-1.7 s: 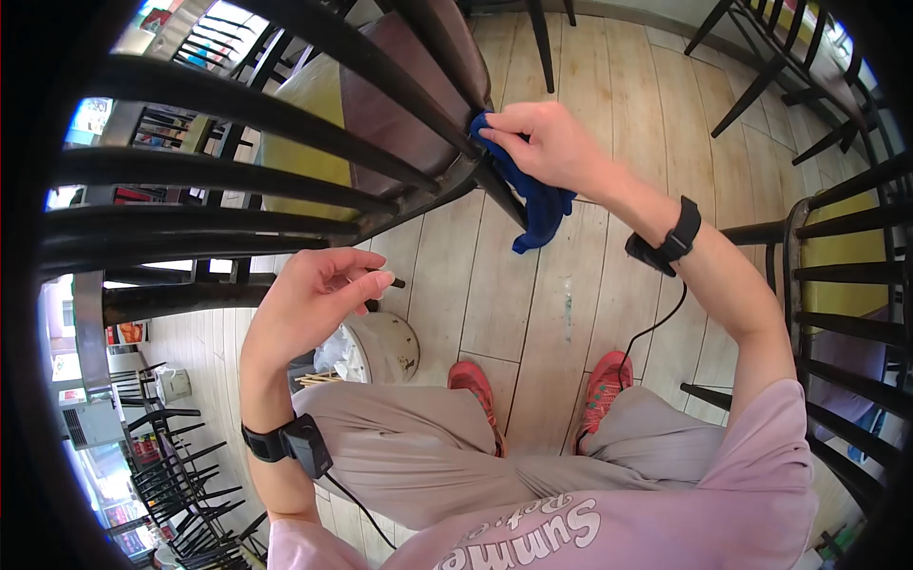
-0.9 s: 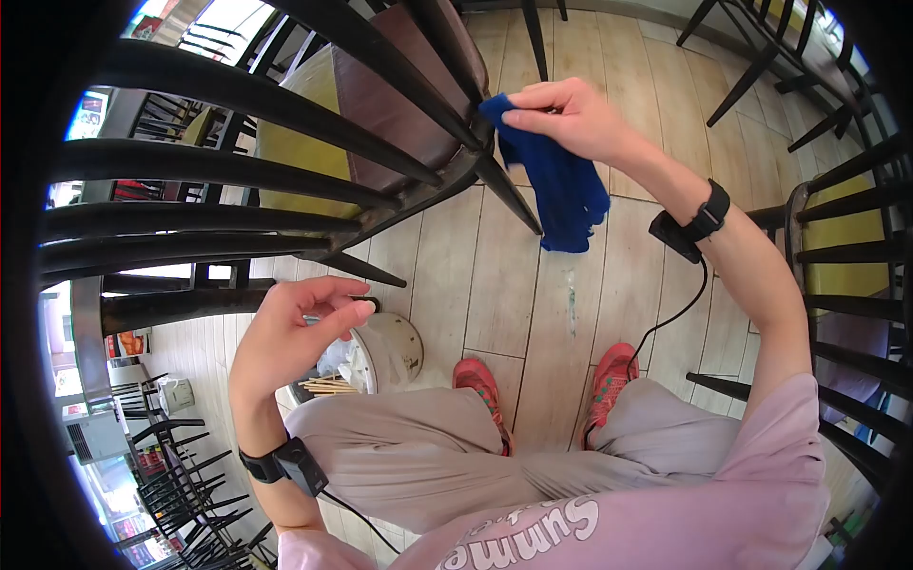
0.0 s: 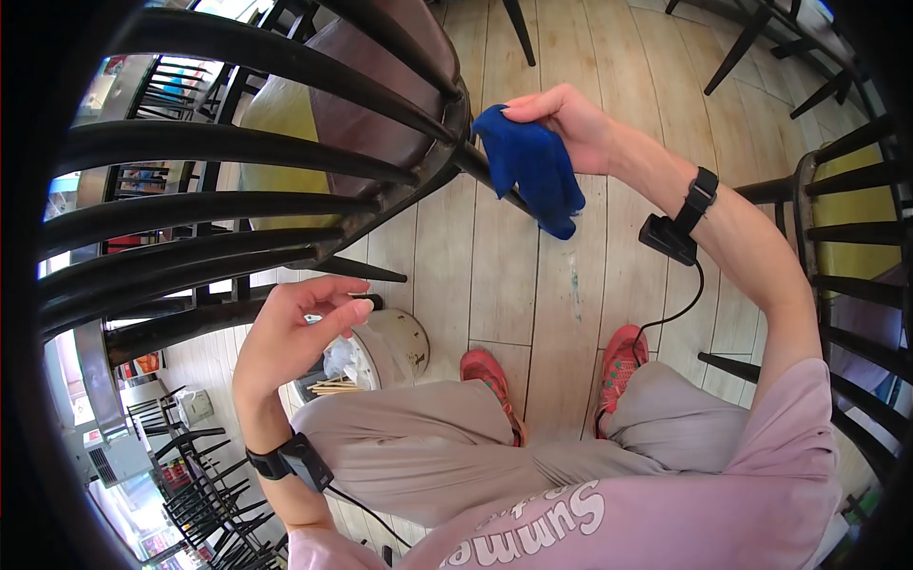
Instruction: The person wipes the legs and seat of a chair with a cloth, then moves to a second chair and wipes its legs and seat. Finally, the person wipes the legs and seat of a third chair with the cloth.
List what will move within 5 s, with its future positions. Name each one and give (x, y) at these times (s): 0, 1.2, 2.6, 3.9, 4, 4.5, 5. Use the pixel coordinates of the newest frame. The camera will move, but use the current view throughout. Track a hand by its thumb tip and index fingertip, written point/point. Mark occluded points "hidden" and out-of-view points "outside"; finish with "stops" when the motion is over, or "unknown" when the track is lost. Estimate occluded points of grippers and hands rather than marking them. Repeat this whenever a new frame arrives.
blue cloth: (534, 165) (457, 208) (427, 245) (435, 304) (424, 307) (395, 308) (347, 267)
left hand: (365, 308)/(367, 295) (368, 319)/(369, 297) (365, 340)/(361, 311) (374, 348)/(363, 305) (365, 335)/(344, 308) (311, 266)/(272, 311) (234, 257)/(254, 278)
right hand: (509, 111)/(486, 124) (441, 198)/(432, 177) (410, 225)/(409, 212) (421, 251)/(388, 272) (389, 232)/(394, 255) (482, 343)/(463, 338) (442, 254)/(442, 265)

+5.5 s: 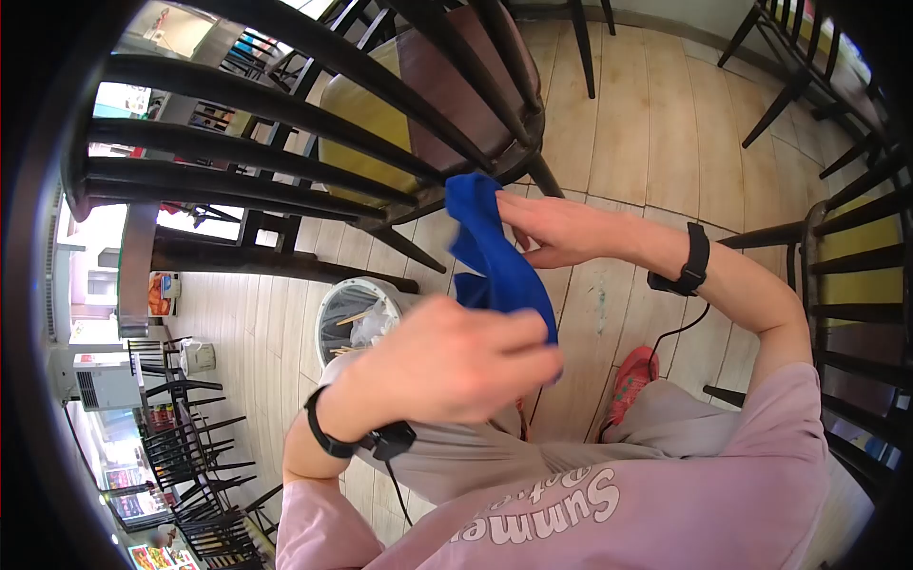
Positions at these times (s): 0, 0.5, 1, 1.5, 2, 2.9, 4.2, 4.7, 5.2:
blue cloth: (496, 264) (545, 121) hidden outside outside (519, 103) (597, 84) (507, 83) (507, 90)
left hand: (511, 377)/(536, 361) (544, 391)/(553, 363) (528, 390)/(530, 364) (536, 360)/(531, 341) (542, 358)/(534, 339) (549, 343)/(539, 326) (514, 322)/(536, 295) (462, 319)/(472, 285) (401, 178)/(385, 158)
right hand: (519, 265)/(485, 224) (562, 137)/(513, 75) unknown

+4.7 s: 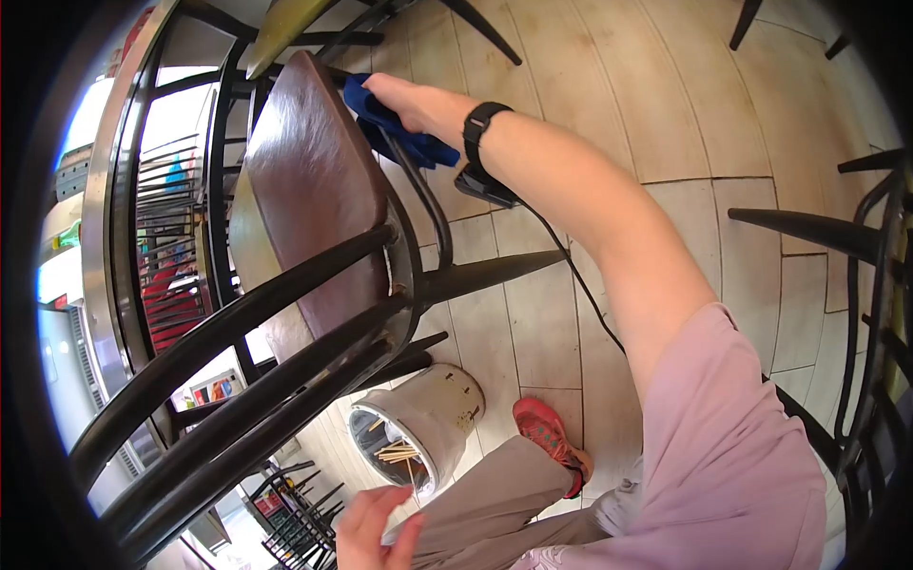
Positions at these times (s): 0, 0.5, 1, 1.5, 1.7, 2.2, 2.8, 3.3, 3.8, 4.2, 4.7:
blue cloth: (388, 128) (396, 130) (431, 151) (506, 272) (495, 293) (490, 300) (495, 308) (490, 289) (511, 271) (510, 281) (504, 296)
left hand: (420, 522)/(416, 496) (301, 425)/(278, 401) (292, 405)/(290, 397) (295, 403)/(297, 394) (300, 406)/(305, 397) (380, 466)/(357, 448) (451, 520)/(430, 478) (438, 508)/(425, 478) unknown
right hand: (355, 85)/(352, 109) (353, 101)/(351, 111) (379, 109)/(380, 121) (482, 221)/(472, 245) (479, 311)/(472, 277) (505, 308)/(499, 281) (475, 322)/(483, 277) (483, 299)/(472, 271) (502, 277)/(500, 245) (504, 269)/(492, 255) (494, 287)/(484, 270)

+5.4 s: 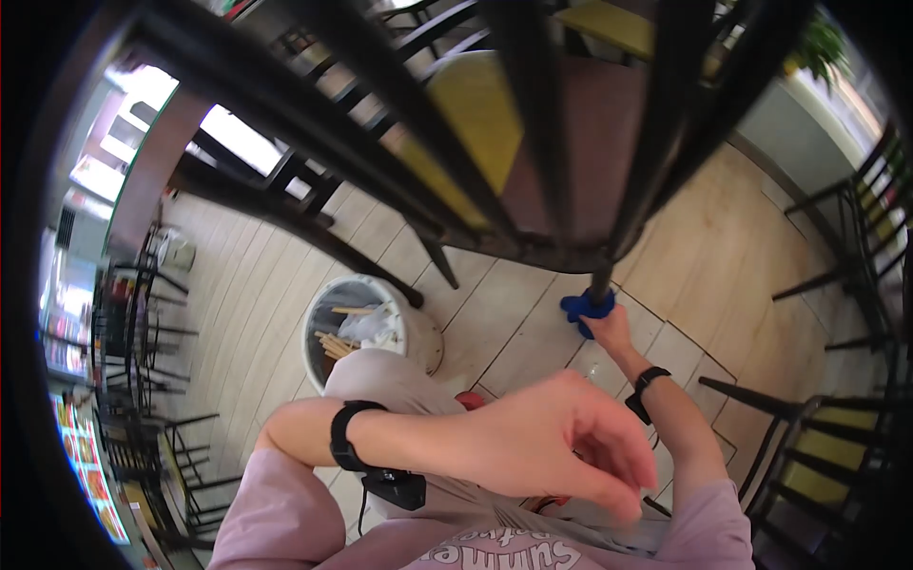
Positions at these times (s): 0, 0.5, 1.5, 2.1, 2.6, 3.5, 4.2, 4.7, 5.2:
blue cloth: (585, 309) (584, 314) (571, 305) (618, 315) (594, 302) (620, 287) (616, 293) (533, 313) (529, 291)
left hand: (627, 507)/(643, 496) (587, 410)/(601, 398) (525, 383)/(548, 371) (511, 410)/(536, 394) (518, 410)/(535, 392) (526, 410)/(534, 391) (526, 429)/(527, 408) (492, 449)/(493, 423) (488, 446)/(492, 422)
right hand: (580, 317)/(585, 299) (573, 313)/(584, 304) (592, 325)/(575, 297) (638, 303)/(621, 294) (613, 297)/(602, 270) (604, 241)/(587, 248) (624, 248)/(609, 257) (530, 327)/(553, 294) (508, 311)/(537, 279)

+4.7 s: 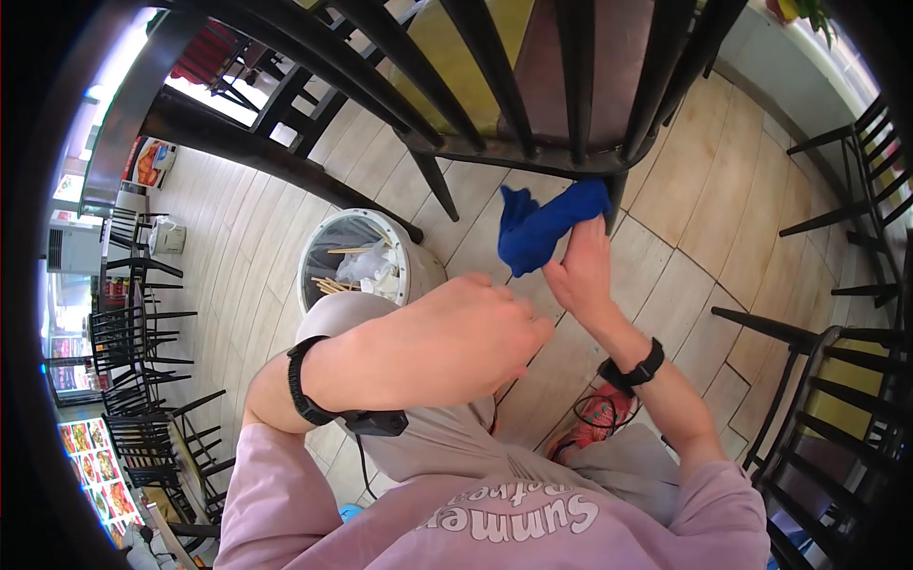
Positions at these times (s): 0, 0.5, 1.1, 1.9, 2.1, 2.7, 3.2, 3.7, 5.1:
blue cloth: (545, 225) (538, 205) (449, 204) (617, 248) (650, 222) (616, 240) (650, 220) (699, 121) (647, 145)
left hand: (516, 370)/(515, 339) (510, 368)/(512, 339) (548, 361)/(553, 336) (561, 342)/(561, 308) (568, 349)/(564, 311) (555, 348)/(559, 305) (543, 364)/(546, 318) (543, 384)/(569, 327) (569, 310)/(581, 242)
right hand: (542, 241)/(564, 204) (516, 228)/(545, 192) (450, 216)/(462, 169) (641, 206)/(609, 212) (674, 185)/(651, 185) (606, 213)/(593, 223) (670, 198)/(650, 187) (725, 102)/(699, 91) (659, 112)/(639, 125)

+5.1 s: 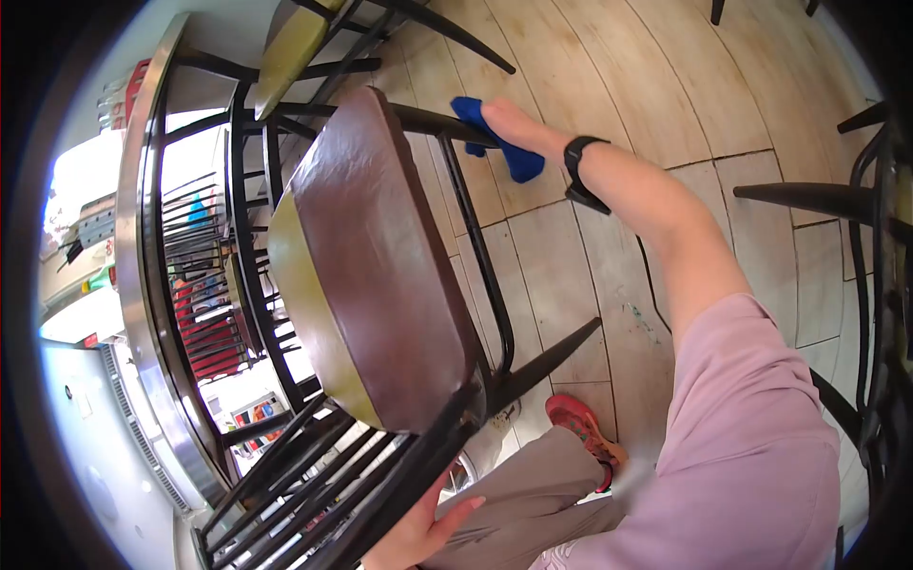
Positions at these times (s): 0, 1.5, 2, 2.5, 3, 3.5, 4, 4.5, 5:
blue cloth: (499, 142) (469, 235) (545, 318) (526, 362) (528, 184) (611, 95) (625, 231) (577, 252) (582, 242)
black spindle-back chair with yellow and brown seat: (342, 335) (342, 335) (342, 335) (313, 347) (308, 283) (317, 237) (273, 343) stops
left hand: (474, 498)/(450, 442) (508, 540)/(499, 508) (484, 522)/(467, 498) (464, 499)/(444, 457) (463, 517)/(437, 479) (455, 503)/(422, 468) (413, 510)/(327, 478) (446, 530)/(398, 488) (423, 522)/(376, 482)
right hand: (467, 104)/(472, 135) (383, 178)/(386, 207) (442, 217)/(435, 250) (466, 307)/(449, 321) (456, 107)/(437, 147) (566, 38)/(557, 71) (606, 228)/(619, 223) (510, 221)/(544, 245) (548, 191)/(553, 217)

